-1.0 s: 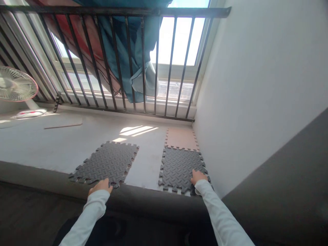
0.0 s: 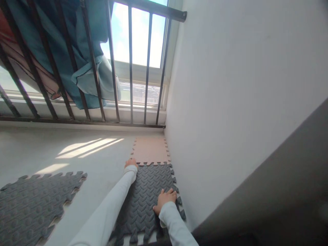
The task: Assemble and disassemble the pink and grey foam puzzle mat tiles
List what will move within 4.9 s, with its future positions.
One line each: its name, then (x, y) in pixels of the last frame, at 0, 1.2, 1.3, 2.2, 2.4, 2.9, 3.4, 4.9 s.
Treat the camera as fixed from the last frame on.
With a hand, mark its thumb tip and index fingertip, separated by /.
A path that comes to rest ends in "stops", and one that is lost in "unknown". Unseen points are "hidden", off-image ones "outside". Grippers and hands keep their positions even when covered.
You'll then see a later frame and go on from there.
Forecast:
pink foam puzzle tile: hidden (13, 207) (1, 221) outside outside outside outside outside
right hand: (152, 211)/(163, 189) (156, 206)/(163, 190) (157, 205)/(164, 188) stops

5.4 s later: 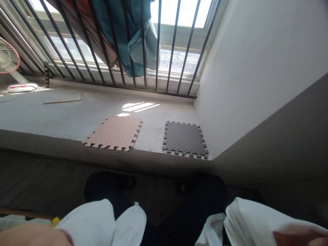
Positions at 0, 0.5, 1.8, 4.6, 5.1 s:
grey foam puzzle tile: (184, 138) (184, 138) (179, 142) (154, 137) (167, 142)

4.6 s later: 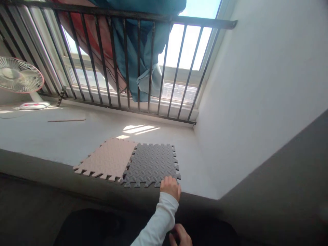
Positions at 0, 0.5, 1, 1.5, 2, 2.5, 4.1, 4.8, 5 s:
pink foam puzzle tile: (108, 159) (108, 159) (108, 159) (108, 159) (108, 159) (108, 159) (160, 168) (144, 163) (143, 163)
grey foam puzzle tile: (153, 164) (167, 171) (170, 171) (183, 173) (186, 173) (185, 173) (196, 169) (186, 172) (186, 172)
left hand: (177, 185)/(174, 183) (149, 194)/(148, 180) (153, 192)/(153, 182) (164, 189)/(165, 178) (167, 189)/(168, 178) (152, 179)/(152, 171) (188, 190)/(188, 182) (167, 183)/(167, 177) (166, 183)/(165, 177)

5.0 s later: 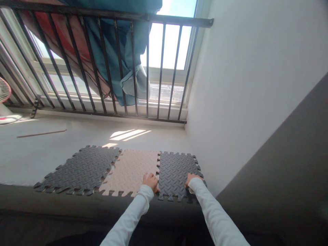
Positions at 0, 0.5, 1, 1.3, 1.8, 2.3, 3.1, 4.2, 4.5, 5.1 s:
left hand: (158, 190)/(157, 183) (156, 192)/(156, 184) (156, 192)/(157, 188) (155, 191)/(157, 187) (154, 190)/(158, 185) (159, 187)/(157, 177) (157, 178)/(155, 174) (156, 162)/(157, 163) (156, 164)/(158, 164) (157, 165)/(158, 163)

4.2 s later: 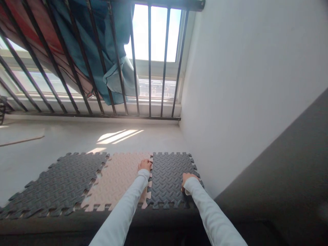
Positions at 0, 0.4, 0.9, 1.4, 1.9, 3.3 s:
left hand: (150, 165)/(152, 166) (150, 167)/(152, 167) (152, 168)/(153, 165) (153, 166)/(153, 163) (157, 163)/(155, 158) (148, 193)/(150, 178)

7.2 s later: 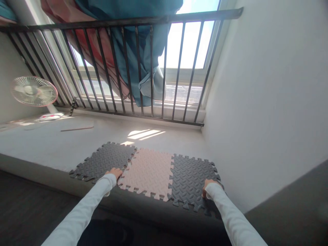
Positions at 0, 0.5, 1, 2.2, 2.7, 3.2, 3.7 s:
grey foam puzzle tile: (106, 163) (120, 161) (178, 169) (183, 157) (188, 147) (188, 146) (188, 145)
left hand: (117, 178)/(123, 176) (138, 166)/(142, 167) (171, 184)/(170, 168) (154, 188)/(149, 174) (154, 190)/(149, 175) stops
right hand: (205, 198)/(205, 188) (204, 197)/(205, 183) (207, 195)/(209, 181) (196, 177)/(194, 175) (203, 163)/(200, 163) (197, 161)/(200, 160) (196, 159)/(198, 158)

